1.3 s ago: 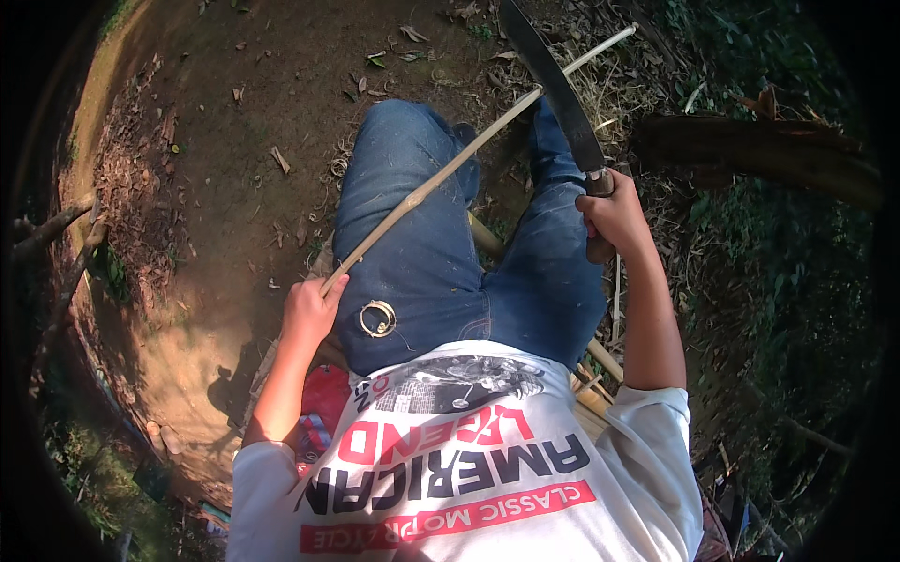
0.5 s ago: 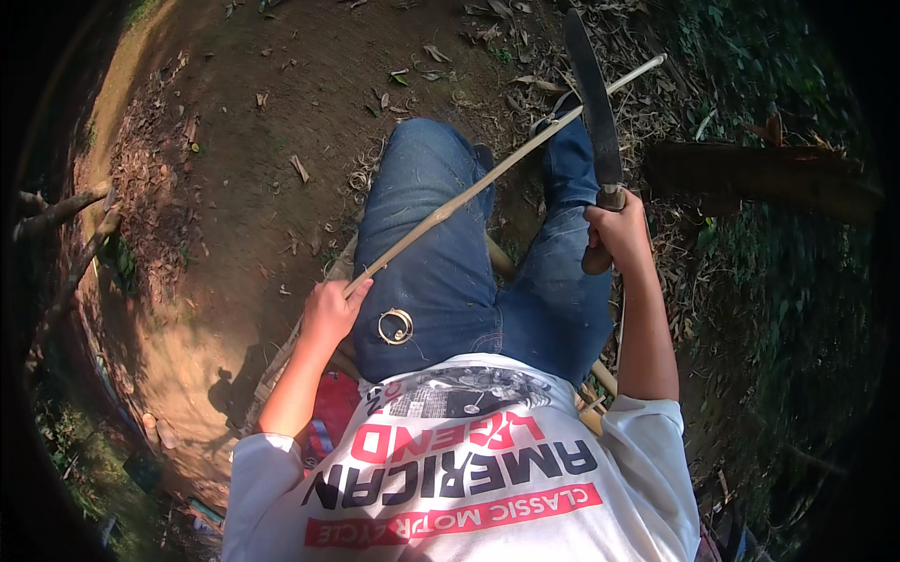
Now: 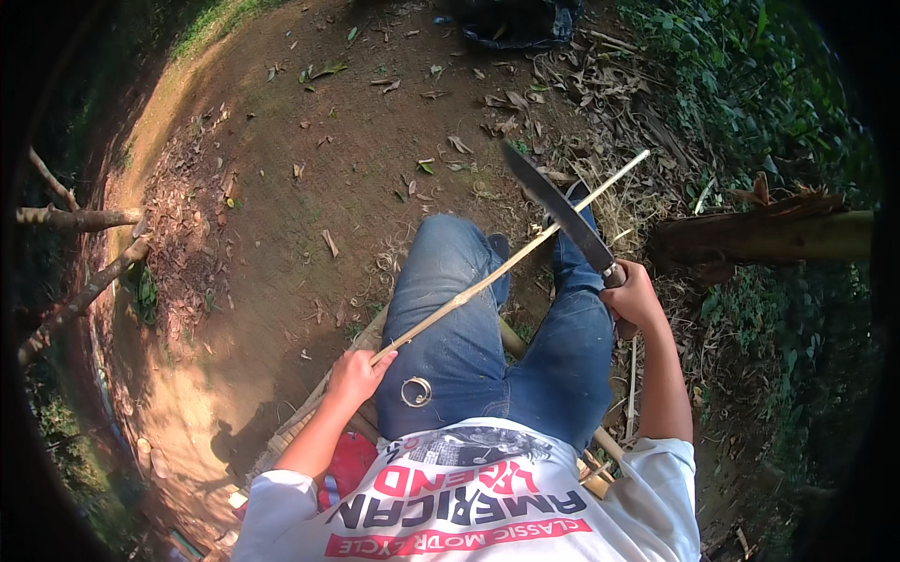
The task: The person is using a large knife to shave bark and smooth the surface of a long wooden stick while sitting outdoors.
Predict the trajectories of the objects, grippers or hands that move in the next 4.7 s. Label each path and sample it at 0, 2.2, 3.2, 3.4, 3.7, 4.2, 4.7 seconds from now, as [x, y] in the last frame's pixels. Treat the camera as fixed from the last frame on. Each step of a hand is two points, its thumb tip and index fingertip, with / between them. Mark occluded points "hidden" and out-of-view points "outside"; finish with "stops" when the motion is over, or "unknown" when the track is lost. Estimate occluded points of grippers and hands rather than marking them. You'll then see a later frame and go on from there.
large knife with dark handle: [575, 228] [542, 262] [519, 287] [550, 262] [538, 266] [518, 300] [523, 285]
right hand: [597, 295]/[599, 281] [563, 327]/[567, 316] [543, 346]/[546, 332] [545, 340]/[548, 329] [544, 345]/[543, 330] [548, 358]/[548, 342] [540, 350]/[542, 334]

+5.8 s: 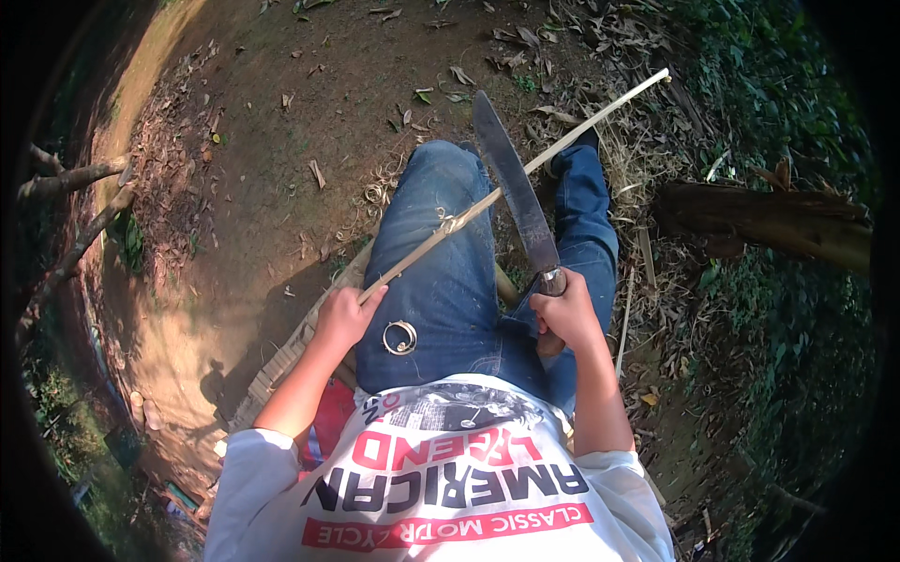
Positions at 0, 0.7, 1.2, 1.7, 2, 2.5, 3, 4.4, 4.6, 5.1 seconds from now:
large knife with dark handle: [529, 221] [505, 246] [521, 236] [497, 246] [529, 201] [484, 193] [473, 193] [506, 149] [520, 142] [619, 113]
long pale bamboo stick: [480, 207] [476, 211] [472, 205] [475, 202] [489, 187] stops
right hand: [528, 303]/[530, 292] [533, 317]/[532, 301] [534, 321]/[531, 302] [530, 328]/[528, 309] [549, 276]/[554, 261] [500, 249]/[532, 246] [501, 229]/[542, 240] [529, 188]/[560, 213] [546, 182]/[576, 202] [623, 150]/[640, 186]

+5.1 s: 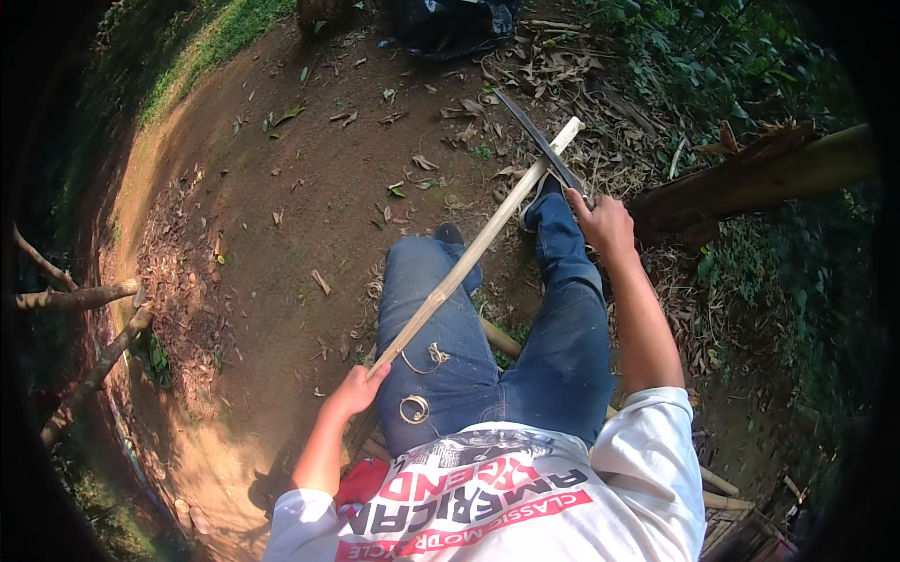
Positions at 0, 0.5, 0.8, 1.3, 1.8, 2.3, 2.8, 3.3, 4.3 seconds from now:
large knife with dark handle: [555, 160] [573, 152] [527, 181] [587, 159] [563, 213] [455, 275] [457, 292] [533, 239] [471, 269]
long pale bamboo stick: [464, 266] [464, 269] [457, 276] [462, 267] [454, 259] [460, 287] [457, 292] stops
left hand: [387, 365]/[373, 388] [389, 365]/[373, 387] [387, 368]/[369, 392] [386, 366]/[373, 394] [382, 356]/[371, 374] [395, 392]/[374, 406] stops
right hand: [567, 193]/[596, 217] [581, 183]/[608, 209] [565, 205]/[599, 218] [598, 195]/[614, 227] [565, 259]/[569, 290] [491, 312]/[524, 318] [489, 315]/[531, 312] [559, 266]/[595, 275] [508, 283]/[553, 281]

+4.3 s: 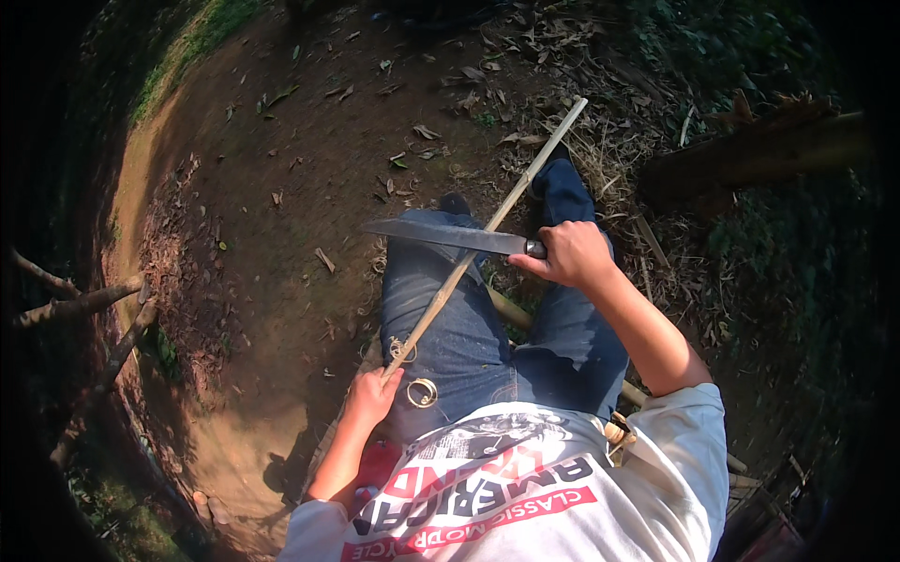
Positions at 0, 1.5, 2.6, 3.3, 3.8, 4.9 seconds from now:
large knife with dark handle: [478, 240] [542, 174] [570, 159] [514, 203] [532, 183] [541, 198]
long pale bamboo stick: [461, 267] [471, 258] [475, 259] [467, 252] stops
left hand: [402, 370]/[390, 379] [405, 359]/[391, 370] [403, 354]/[390, 358] stops
right hand: [519, 254]/[566, 251] [565, 212]/[605, 228] [587, 199]/[622, 221] [547, 229]/[590, 235] [564, 211]/[604, 222] [587, 216]/[626, 223]

